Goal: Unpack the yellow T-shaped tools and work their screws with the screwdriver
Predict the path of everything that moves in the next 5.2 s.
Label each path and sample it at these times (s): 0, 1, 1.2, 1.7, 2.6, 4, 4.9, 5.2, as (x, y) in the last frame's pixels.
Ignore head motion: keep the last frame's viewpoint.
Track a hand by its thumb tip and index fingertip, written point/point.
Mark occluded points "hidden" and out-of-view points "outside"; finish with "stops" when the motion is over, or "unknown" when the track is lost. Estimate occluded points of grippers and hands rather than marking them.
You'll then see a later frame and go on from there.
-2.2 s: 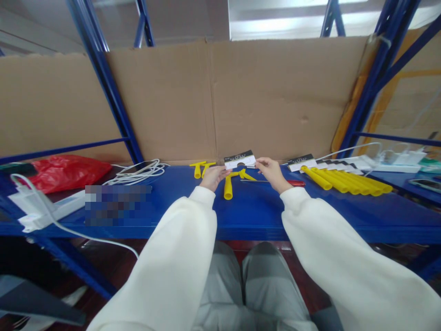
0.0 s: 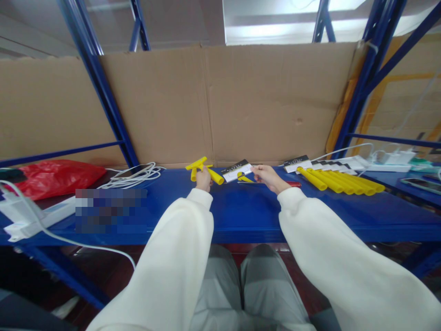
black and white packaging card: (236, 171) (226, 167) (227, 166) (227, 168) (230, 165) (221, 167) (236, 169) (294, 146)
yellow T-shaped scraper: (208, 171) (218, 170) (220, 169) (225, 172) (235, 173) (231, 181) (248, 181) (304, 157)
right hand: (245, 166)/(253, 172) (237, 160)/(242, 165) (238, 161)/(242, 165) (240, 166)/(242, 168) unknown

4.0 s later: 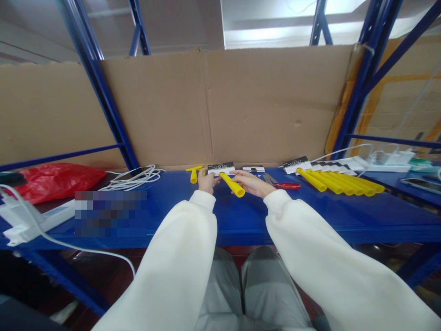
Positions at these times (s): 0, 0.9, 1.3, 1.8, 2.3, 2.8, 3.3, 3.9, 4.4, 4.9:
black and white packaging card: (221, 169) (236, 171) (293, 148) (327, 166) (326, 165) (331, 164) hidden hidden hidden hidden
yellow T-shaped scraper: (231, 183) (248, 183) (303, 158) (339, 172) (339, 177) (343, 178) (352, 178) stops
yellow T-shaped scraper: (202, 175) (202, 175) (202, 175) (202, 175) (202, 175) (202, 175) (202, 175) (206, 173) (221, 175) (223, 176)
left hand: (216, 172)/(207, 166) (228, 172)/(220, 165) (228, 173)/(220, 167) (225, 174)/(219, 168) (224, 175)/(220, 168) (225, 177)/(223, 170) (223, 184)/(226, 178) (216, 183)/(216, 177) (222, 183)/(221, 179) (219, 185)/(224, 179)
right hand: (230, 179)/(227, 172) (236, 174)/(238, 170) (295, 151)/(296, 151) (323, 165)/(327, 165) (336, 172)/(331, 175) (344, 173)/(333, 171) unknown

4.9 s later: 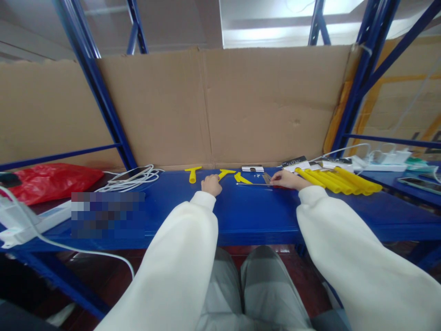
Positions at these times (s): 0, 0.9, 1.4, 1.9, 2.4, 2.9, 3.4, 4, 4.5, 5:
yellow T-shaped scraper: (222, 176) (223, 176) (221, 179) (223, 181) (233, 183) stops
metal scraper blade: (270, 179) (271, 178) (267, 179) (262, 177) (250, 168) (247, 176) (250, 178) (248, 176) (258, 164) (253, 174)
red-handled screwdriver: (276, 186) (282, 187) (280, 186) (303, 188) stops
left hand: (218, 185)/(223, 179) (216, 185)/(222, 177) (217, 184)/(217, 177) (221, 184)/(218, 179) (229, 188)/(229, 184) (232, 186)/(232, 184) stops
right hand: (270, 183)/(271, 185) (273, 179)/(274, 182) (265, 184)/(269, 179) (265, 180)/(267, 179) (255, 169)/(256, 172) (252, 178)/(251, 180) (252, 180)/(252, 183) (250, 176)/(252, 178) (253, 162)/(258, 163) (249, 172)/(251, 171)

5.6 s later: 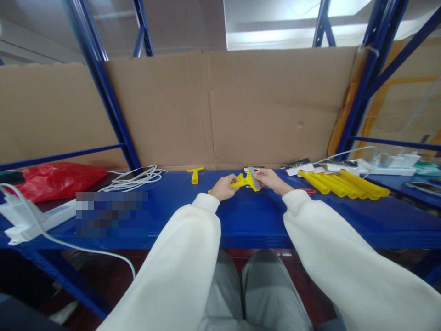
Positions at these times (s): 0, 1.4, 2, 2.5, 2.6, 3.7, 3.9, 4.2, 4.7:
yellow T-shaped scraper: (238, 184) (231, 186) (230, 186) (228, 186) (227, 186) (231, 186) (227, 188) (224, 190) (223, 190)
metal scraper blade: (255, 179) (251, 182) (247, 177) (247, 180) (249, 182) (253, 181) (243, 179) (239, 183) (239, 186)
left hand: (237, 188)/(238, 184) (239, 188)/(252, 184) (237, 186)/(249, 181) (239, 186)/(248, 181) (240, 186)/(249, 183) (241, 186)/(254, 181) (235, 184)/(243, 178) (233, 188)/(240, 183) (232, 190)/(240, 186)
right hand: (250, 176)/(253, 177) (245, 179)/(252, 179) (245, 186)/(250, 185) (245, 187)/(248, 187) (246, 182)/(249, 182) (247, 173)/(253, 177) (255, 175)/(254, 178) (253, 181)/(252, 185) (246, 183)/(250, 177)

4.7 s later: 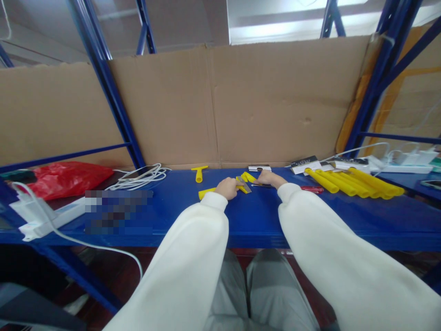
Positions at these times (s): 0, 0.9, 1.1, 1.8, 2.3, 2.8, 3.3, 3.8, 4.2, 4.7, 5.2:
yellow T-shaped scraper: (227, 188) (226, 190) (226, 190) (226, 190) (228, 190) (228, 189) (228, 189) (230, 183) (231, 187) (226, 186) (219, 172)
yellow plastic clamp plate: (252, 178) (254, 168) (254, 166) (252, 179) (250, 183) (246, 185) (246, 185) (249, 178) (248, 182) (245, 180) (227, 160)
left hand: (237, 188)/(244, 184) (236, 188)/(243, 185) (236, 189)/(242, 186) (236, 189)/(242, 185) (239, 190)/(244, 177) (239, 191)/(244, 179) (239, 189)/(243, 185) (241, 181)/(249, 178) (243, 187)/(246, 180) (237, 180)/(240, 176) (226, 163)/(228, 158)
right hand: (250, 181)/(255, 176) (255, 164)/(258, 164) (260, 160)/(261, 159) (249, 175)/(254, 169) (247, 179)/(249, 174) (244, 179)/(244, 176) (245, 180)/(244, 179) (244, 176)/(248, 176) (243, 178)/(248, 178) (239, 174)/(242, 180) (269, 170)/(264, 169)

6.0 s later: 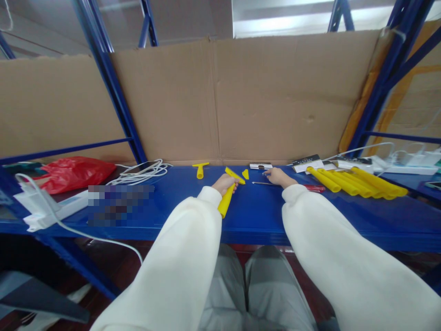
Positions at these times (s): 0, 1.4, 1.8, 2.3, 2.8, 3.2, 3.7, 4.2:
small silver screw: (264, 174) (257, 171) (247, 176) (245, 175) (244, 174) (245, 173) (245, 173) hidden
right hand: (268, 177)/(261, 175) (259, 173)/(256, 176) (247, 178)/(247, 182) (245, 177)/(246, 179) (245, 176)/(246, 176) (243, 175)/(243, 171) (244, 175)/(242, 171) (253, 167)/(251, 162)

